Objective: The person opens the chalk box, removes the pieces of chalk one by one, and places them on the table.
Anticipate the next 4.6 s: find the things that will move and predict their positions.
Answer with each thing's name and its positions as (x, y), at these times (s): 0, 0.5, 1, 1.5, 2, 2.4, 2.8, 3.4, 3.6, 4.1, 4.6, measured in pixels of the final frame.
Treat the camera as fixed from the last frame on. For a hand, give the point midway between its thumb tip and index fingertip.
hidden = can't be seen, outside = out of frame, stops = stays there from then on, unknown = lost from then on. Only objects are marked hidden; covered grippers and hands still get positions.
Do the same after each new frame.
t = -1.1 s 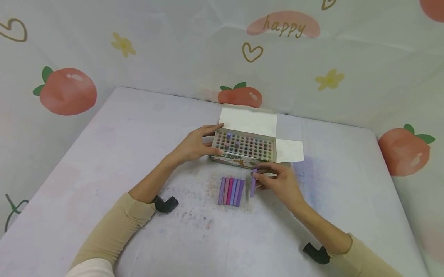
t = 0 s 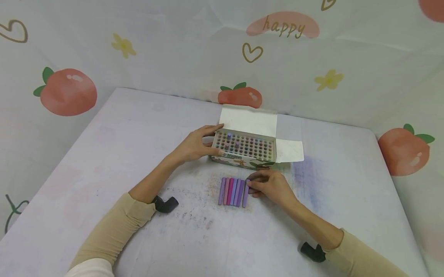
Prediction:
right hand: (246, 184) (248, 184) (249, 172) (249, 154) (245, 144) (238, 142) (237, 145) (234, 149) (234, 150) (236, 147) (238, 141)

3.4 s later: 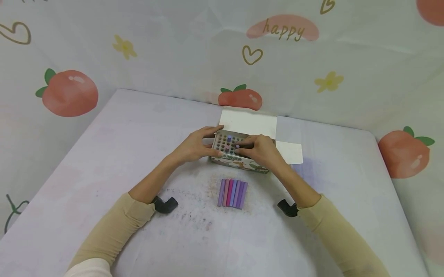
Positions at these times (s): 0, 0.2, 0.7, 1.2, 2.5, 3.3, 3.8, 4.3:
mauve chalk stick: (237, 147) (237, 147) (238, 147) (240, 144) (249, 149) (256, 167) (253, 183) (252, 189)
right hand: (234, 150) (234, 151) (235, 149) (237, 142) (249, 139) (254, 158) (251, 174) (250, 180)

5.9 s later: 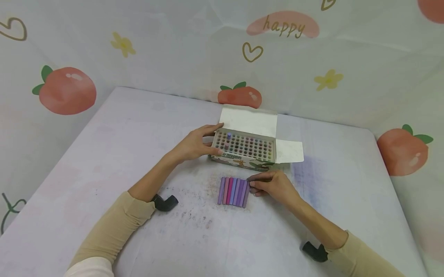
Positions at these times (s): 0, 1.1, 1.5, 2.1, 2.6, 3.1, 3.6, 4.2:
right hand: (248, 184) (248, 163) (244, 152) (236, 142) (229, 143) (226, 148) (225, 150) (226, 142)

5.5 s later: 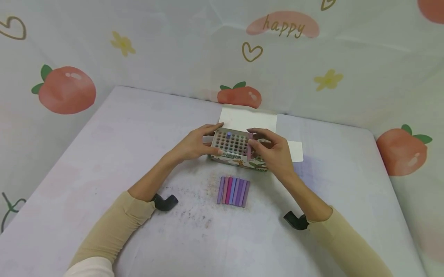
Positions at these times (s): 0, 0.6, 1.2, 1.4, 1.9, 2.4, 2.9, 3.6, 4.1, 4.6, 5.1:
dusty pink chalk stick: (250, 147) (256, 163) (258, 176) (257, 181) (254, 189) (251, 194) stops
right hand: (248, 137) (255, 153) (255, 167) (254, 171) (252, 180) (251, 186) (250, 186) (248, 175) (241, 152) (233, 139) (227, 137)

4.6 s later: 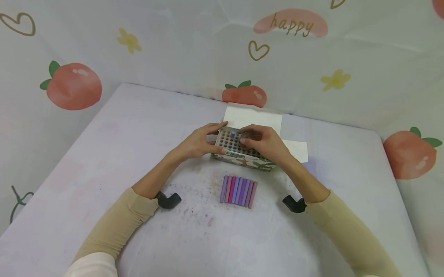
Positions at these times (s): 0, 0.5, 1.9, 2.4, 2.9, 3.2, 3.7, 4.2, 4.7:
periwinkle blue chalk stick: (234, 135) (233, 134) (235, 131) (244, 129) (254, 141) (260, 149) (264, 163) (263, 179) (261, 192)
right hand: (238, 138) (232, 136) (233, 127) (243, 122) (255, 133) (260, 141) (264, 154) (263, 170) (261, 183)

